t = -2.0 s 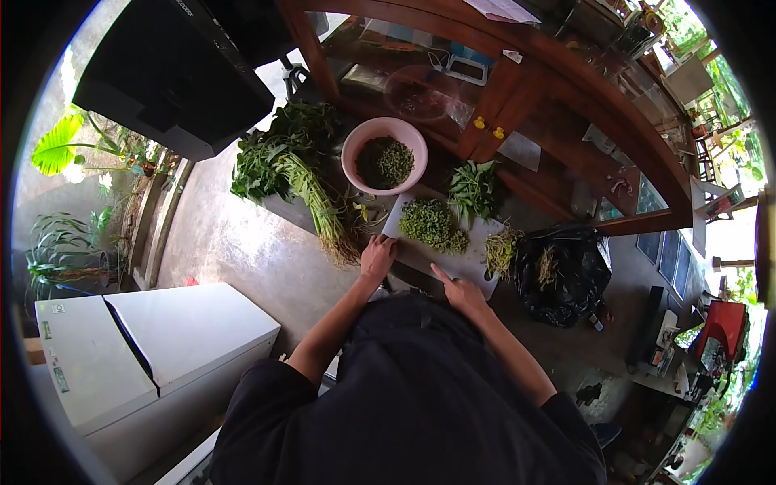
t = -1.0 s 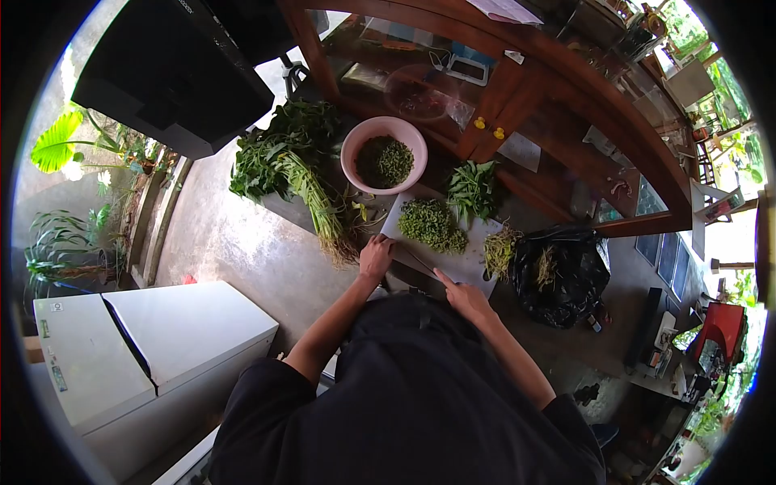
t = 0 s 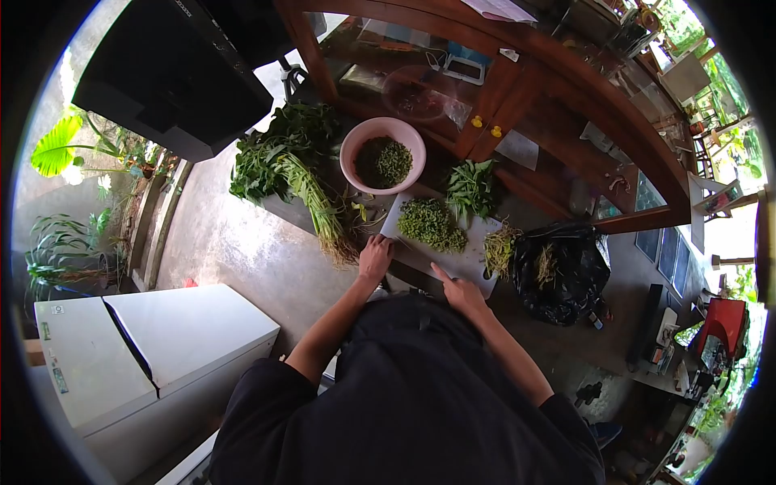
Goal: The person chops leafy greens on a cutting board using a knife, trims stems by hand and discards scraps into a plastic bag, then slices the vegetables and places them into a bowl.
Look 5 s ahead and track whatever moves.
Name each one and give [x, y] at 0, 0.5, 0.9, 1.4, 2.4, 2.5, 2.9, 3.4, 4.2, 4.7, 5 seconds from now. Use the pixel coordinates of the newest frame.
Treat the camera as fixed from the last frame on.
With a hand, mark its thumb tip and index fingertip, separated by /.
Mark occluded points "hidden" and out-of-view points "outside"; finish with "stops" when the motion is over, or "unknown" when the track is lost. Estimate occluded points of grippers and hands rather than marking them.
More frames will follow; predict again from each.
kitchen knife: [426, 267] [427, 264] [426, 268] [427, 270] [447, 262] [451, 262] [443, 265] [439, 253] [459, 250] [473, 249] [475, 242]
left hand: [392, 243]/[391, 240] [392, 244]/[392, 240] [392, 244]/[391, 241] [394, 244]/[393, 241] [398, 245]/[395, 240] [399, 244]/[395, 239] [403, 249]/[397, 237] [401, 240]/[399, 231] [411, 230]/[411, 220] [425, 242]/[423, 240] [448, 251]/[446, 249]
right hand: [449, 285]/[435, 259] [451, 288]/[438, 263] [451, 288]/[435, 263] [451, 287]/[438, 264] [460, 275]/[466, 266] [463, 273]/[469, 265] [455, 273]/[459, 266] [452, 260]/[455, 252] [456, 269]/[466, 266] [463, 258]/[475, 261] [472, 264]/[481, 263]

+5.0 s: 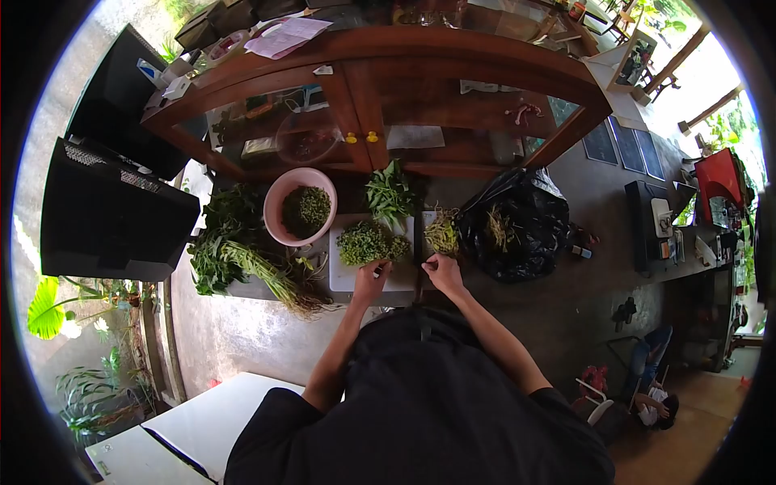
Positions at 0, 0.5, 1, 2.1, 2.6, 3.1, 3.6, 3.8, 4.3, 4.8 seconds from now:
large clump of root trimmings: [443, 234] [447, 236] [446, 227] [445, 230] [446, 232] [453, 231] [507, 211] [501, 220] [490, 233] [494, 228]
left hand: [390, 263]/[389, 261] [441, 249]/[431, 223] [449, 237]/[437, 217] [441, 235]/[434, 225] [444, 232]/[436, 222] [452, 228]/[444, 218] [506, 214]/[502, 201] [499, 223]/[498, 210] [487, 240]/[487, 221] [482, 237]/[478, 218]
right hand: [421, 263]/[430, 258] [457, 257]/[472, 239] [450, 259]/[457, 227] [447, 242]/[448, 229] [452, 237]/[450, 223] [457, 237]/[458, 222] [509, 225]/[512, 209] [507, 229]/[511, 213] [491, 246]/[498, 228] [498, 253]/[505, 225]

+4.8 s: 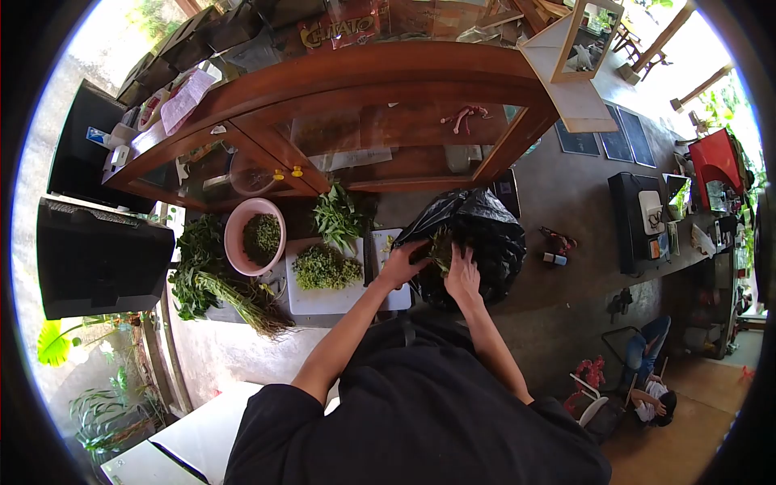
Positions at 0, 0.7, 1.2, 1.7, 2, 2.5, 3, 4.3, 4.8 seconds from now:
left hand: [429, 258]/[425, 238] [380, 259]/[380, 244] [386, 269]/[386, 241] [381, 258]/[385, 251] [382, 256]/[384, 249] [374, 248]/[371, 241] [385, 250]/[384, 243] [382, 260]/[376, 252] [385, 254]/[380, 255]
right hand: [450, 272]/[456, 242] [402, 274]/[399, 257] [394, 266]/[386, 242] [390, 258]/[391, 249] [393, 253]/[393, 254] [385, 246]/[381, 243] [398, 255]/[392, 244] [403, 261]/[398, 256] [395, 251]/[397, 250]

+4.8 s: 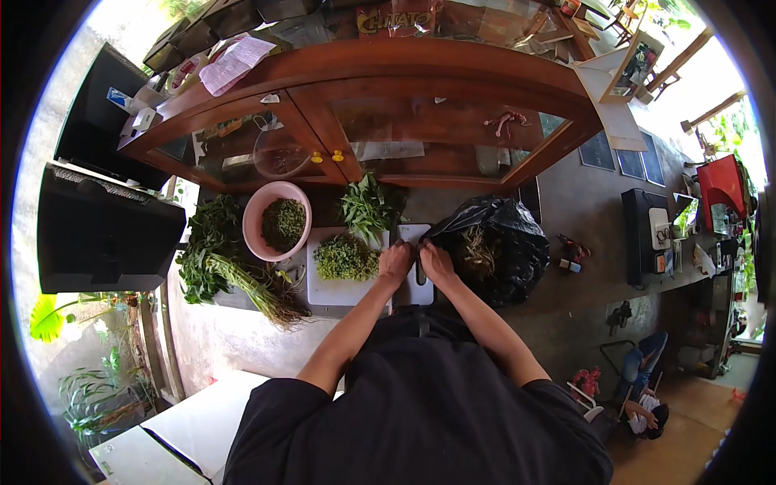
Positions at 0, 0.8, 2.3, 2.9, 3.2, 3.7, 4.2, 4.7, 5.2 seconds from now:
small handful of stem scraps: [418, 249] [426, 250] [478, 235] [465, 234] [462, 240] hidden hidden hidden hidden
left hand: [412, 249]/[407, 249] [429, 251]/[426, 246] [436, 257]/[429, 255] [413, 261]/[413, 261] [368, 272]/[372, 273] [273, 300]/[263, 297] [268, 301]/[246, 300] [260, 304]/[243, 303] [262, 305]/[244, 303]
right hand: [421, 247]/[422, 246] [434, 255]/[436, 248] [473, 253]/[477, 229] [462, 245]/[465, 237] [414, 263]/[418, 263] [315, 287]/[310, 277] [289, 288]/[287, 286] [281, 277]/[275, 271] [268, 278]/[266, 275]

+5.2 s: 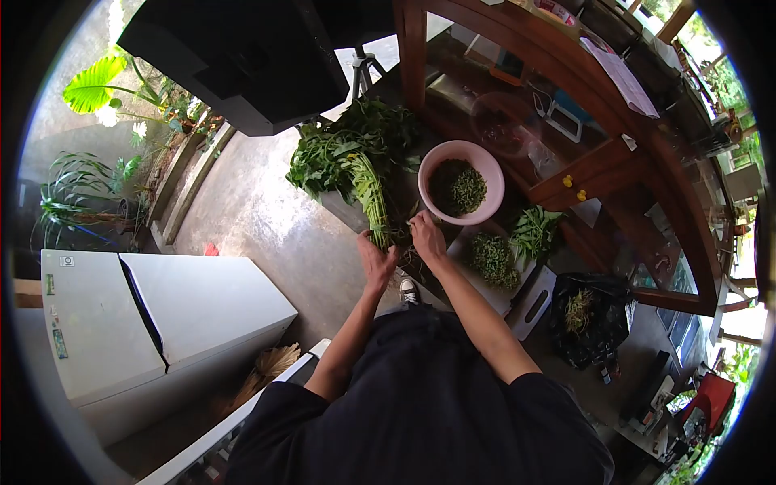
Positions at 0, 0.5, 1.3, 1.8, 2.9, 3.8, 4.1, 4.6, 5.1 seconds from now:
yellowish leaf and stem scrap: hidden hidden hidden hidden [428, 226] [447, 236] [441, 239] [447, 239] [494, 259]
left hand: [390, 244]/[370, 229] [392, 245]/[372, 228] [392, 246]/[371, 228] [392, 246]/[372, 228] [391, 244]/[370, 229] [400, 243]/[379, 220] [419, 276]/[423, 262] [425, 265]/[426, 261] [492, 265]/[494, 256]
right hand: [412, 223]/[412, 219] [414, 221]/[413, 218] [398, 213]/[398, 206] [404, 215]/[404, 212] [435, 223]/[438, 209] [454, 232]/[455, 225] [450, 236]/[449, 230] [456, 237]/[458, 236] [499, 263]/[497, 260]

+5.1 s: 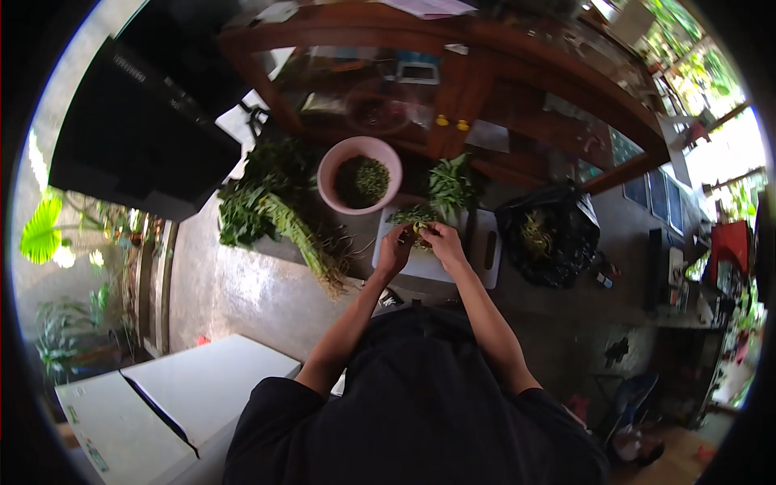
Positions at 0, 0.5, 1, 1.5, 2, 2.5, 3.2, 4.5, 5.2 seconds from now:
kitchen knife: [468, 245] [468, 245] [468, 245] [468, 245] [476, 250] [469, 256] [441, 234] [441, 253] [404, 202]
yellowish leaf and stem scrap: [418, 227] [522, 235] [544, 237] [537, 228] hidden hidden hidden hidden hidden
portion of chopped green stems: [415, 221] [415, 221] [415, 221] [415, 221] [415, 221] [415, 221] [421, 231] [425, 230] [375, 176]
left hand: [414, 231]/[413, 223] [521, 235]/[522, 224] [519, 234]/[515, 233] [437, 233]/[437, 239] [414, 230]/[413, 227] [407, 224]/[400, 214] [409, 214]/[401, 205] [437, 218]/[407, 206] [387, 161]/[359, 155]
right hand: [421, 227]/[419, 226] [527, 236]/[526, 234] [553, 236]/[558, 234] [467, 255]/[480, 252] [470, 259]/[483, 255] [472, 274]/[482, 268] [445, 250]/[451, 237] [445, 265]/[442, 247] [405, 213]/[401, 191]

